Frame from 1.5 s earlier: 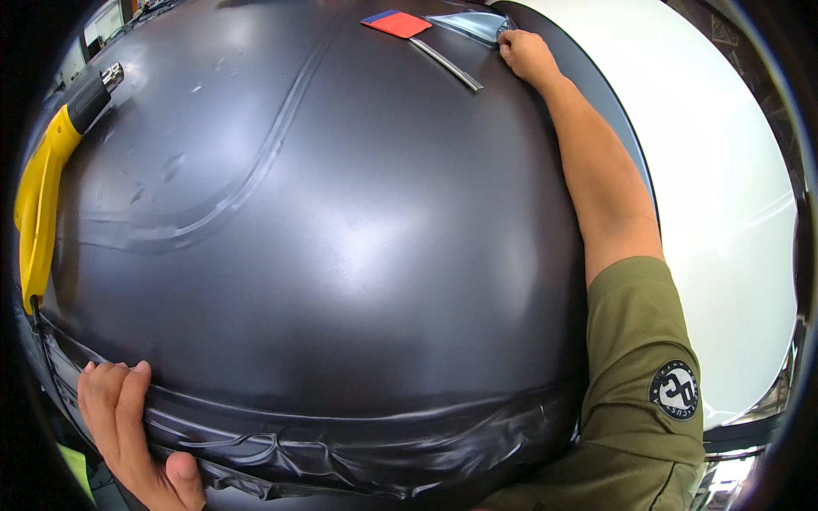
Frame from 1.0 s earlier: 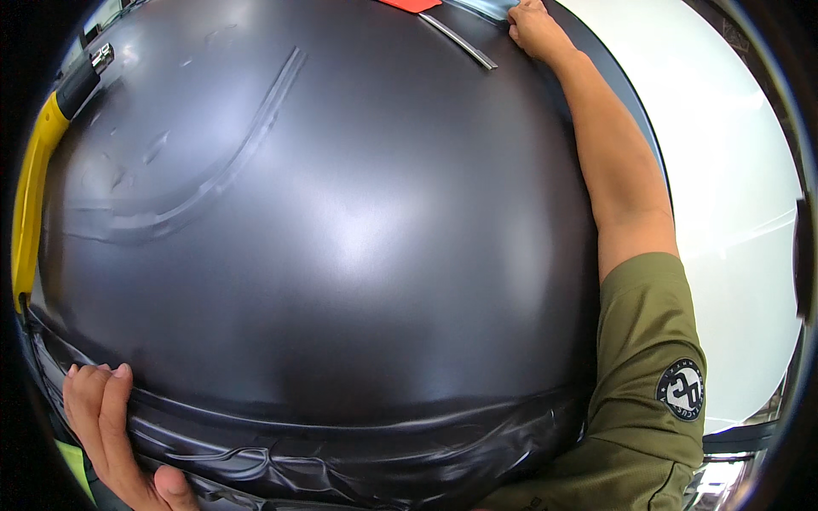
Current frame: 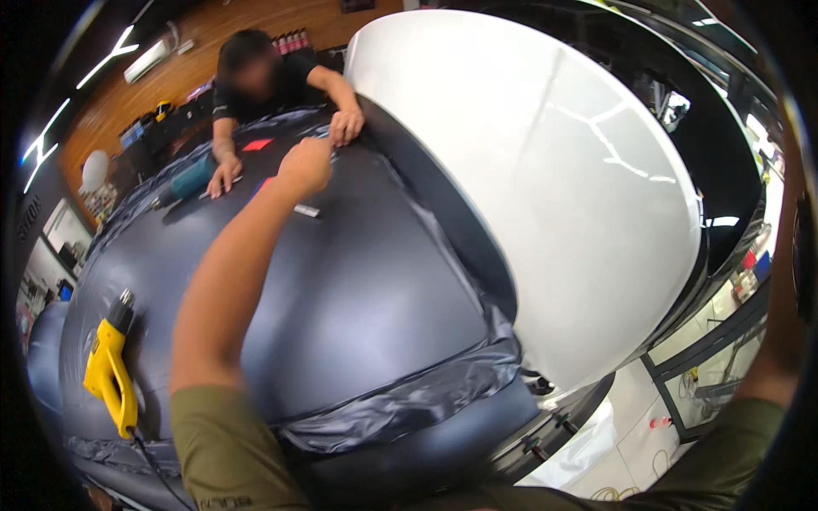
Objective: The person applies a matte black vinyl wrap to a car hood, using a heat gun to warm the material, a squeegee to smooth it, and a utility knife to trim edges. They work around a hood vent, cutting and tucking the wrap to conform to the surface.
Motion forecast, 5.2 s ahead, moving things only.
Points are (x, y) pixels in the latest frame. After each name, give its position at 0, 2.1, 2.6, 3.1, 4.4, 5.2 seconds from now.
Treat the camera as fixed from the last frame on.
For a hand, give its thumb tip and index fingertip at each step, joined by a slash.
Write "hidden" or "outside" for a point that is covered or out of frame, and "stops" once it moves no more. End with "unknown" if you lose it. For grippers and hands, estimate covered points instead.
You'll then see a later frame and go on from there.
silver utility knife with yellow and black slider: (304, 210) hidden hidden (309, 210) (350, 152) (342, 154)
left hand: (321, 161)/(321, 161) (311, 158)/(310, 158) (319, 157)/(316, 156) (295, 219)/(299, 211) (238, 211)/(228, 210) (230, 213)/(223, 211)

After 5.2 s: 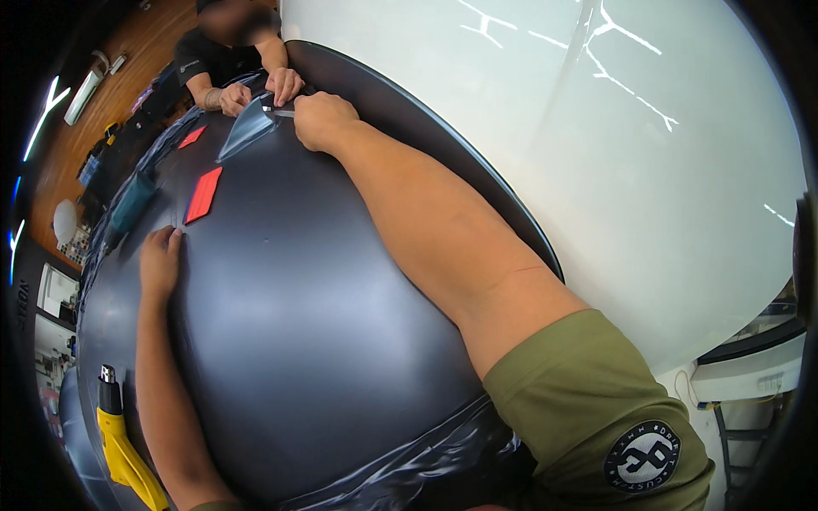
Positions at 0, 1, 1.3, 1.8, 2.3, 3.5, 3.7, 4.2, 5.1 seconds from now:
silver utility knife with yellow and black slider: (285, 114) (278, 123) (277, 125) (241, 121) (235, 211) stops
left hand: (174, 231)/(169, 229) (178, 227)/(174, 228) (177, 227)/(174, 227) (170, 223)/(163, 223) (165, 235)/(159, 240) (162, 235)/(157, 241) (163, 236)/(158, 242) (163, 234)/(157, 241) (160, 234)/(150, 234)
right hand: (309, 128)/(305, 119) (298, 132)/(304, 129) (298, 133)/(304, 129) (266, 125)/(279, 124) (291, 108)/(283, 108) (287, 107)/(280, 109) (286, 102)/(279, 102) (286, 109)/(287, 107) (283, 106)/(287, 102)

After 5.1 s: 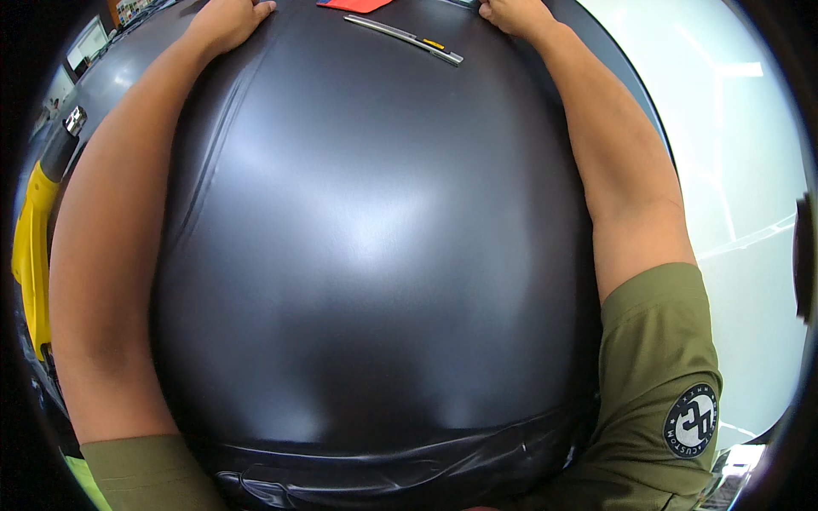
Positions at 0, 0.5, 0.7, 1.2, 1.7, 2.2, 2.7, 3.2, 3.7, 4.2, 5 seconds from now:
left hand: (266, 6)/(251, 1) (273, 6)/(257, 7) (273, 5)/(257, 7) (275, 7)/(257, 7) (277, 8)/(257, 11) (277, 6)/(257, 10) (280, 7)/(262, 8) (273, 7)/(253, 13) (268, 8)/(250, 10) (259, 10)/(242, 16) (263, 28)/(264, 13)

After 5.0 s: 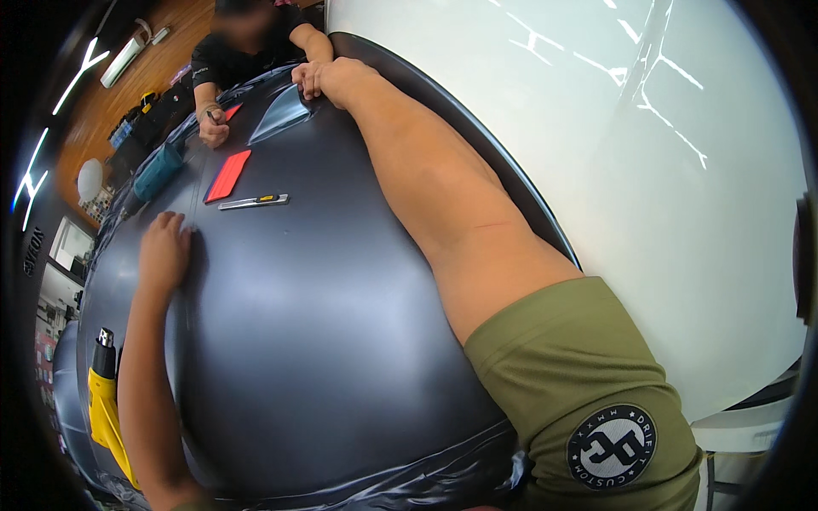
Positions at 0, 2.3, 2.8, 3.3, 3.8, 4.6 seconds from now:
left hand: (185, 231)/(180, 218) (199, 464)/(181, 428) (236, 473)/(215, 443) (292, 504)/(268, 489) (237, 263)/(238, 246) (311, 130)/(309, 128)
right hand: (321, 91)/(317, 95) (432, 459)/(450, 379) (443, 403)/(459, 342) (486, 426)/(497, 402) (342, 193)/(352, 185) (319, 175)/(328, 174)

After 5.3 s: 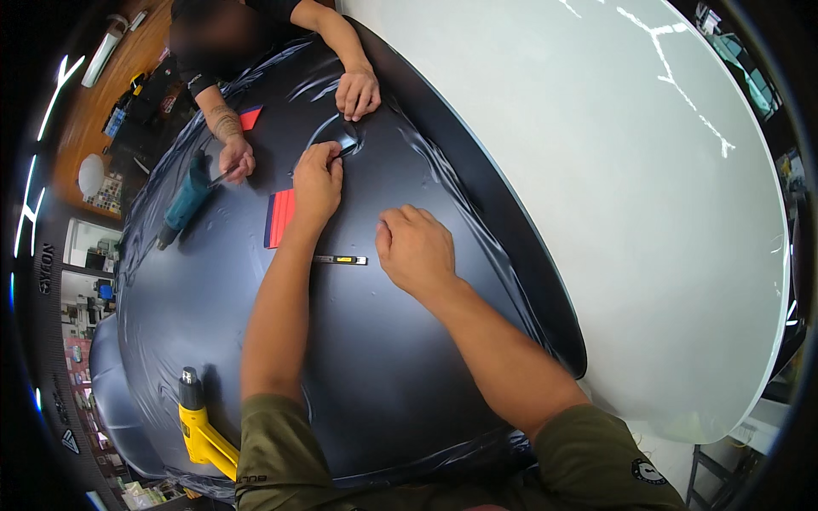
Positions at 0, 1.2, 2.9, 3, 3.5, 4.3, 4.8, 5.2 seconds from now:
left hand: (338, 161)/(338, 149) (342, 153)/(341, 144) (346, 144)/(343, 145) stops
right hand: (384, 227)/(387, 221) (384, 142)/(377, 133) (366, 130)/(376, 130) (366, 130)/(377, 129) (369, 130)/(377, 129) (366, 129)/(376, 128) (365, 127)/(379, 125) (366, 127)/(384, 126)

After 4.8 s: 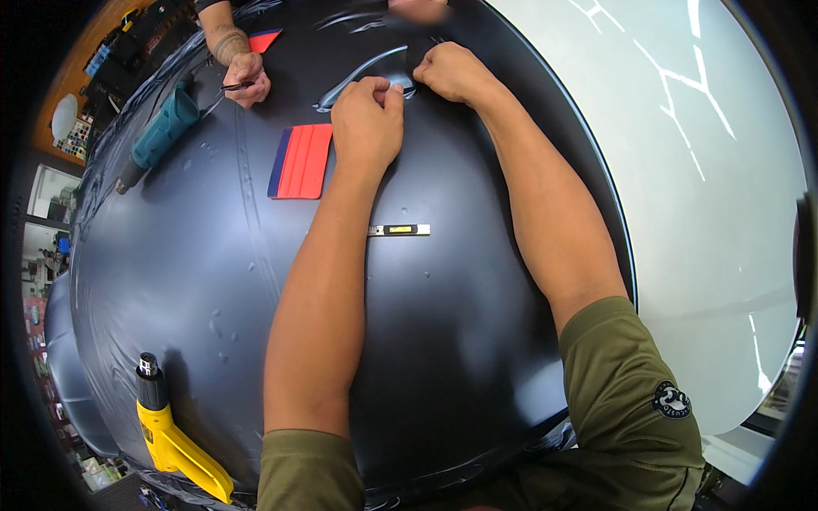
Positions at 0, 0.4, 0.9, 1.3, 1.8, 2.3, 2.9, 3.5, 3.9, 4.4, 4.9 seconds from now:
red squeegee with blue felt edge: (299, 161) (299, 161) (299, 161) (299, 161) (299, 161) (323, 115) (439, 83) (434, 81) (435, 97) (431, 99) (432, 108)
left hand: (398, 85)/(384, 87) (394, 86)/(381, 87) (398, 84)/(384, 84) (393, 89)/(384, 86) (263, 61)/(268, 54) (230, 22)/(235, 16) (351, 76)/(344, 75) (321, 78)/(318, 75) (335, 76)/(333, 74) (338, 76)/(339, 70) (384, 97)/(389, 92)
right hand: (417, 74)/(428, 78) (417, 75)/(434, 80) (417, 74)/(428, 71) (423, 67)/(431, 69) (387, 154)/(391, 147) (341, 133)/(357, 121) (446, 74)/(457, 66) (439, 79)/(443, 80) (434, 98)/(459, 86) (437, 89)/(437, 91) (447, 110)/(433, 101)

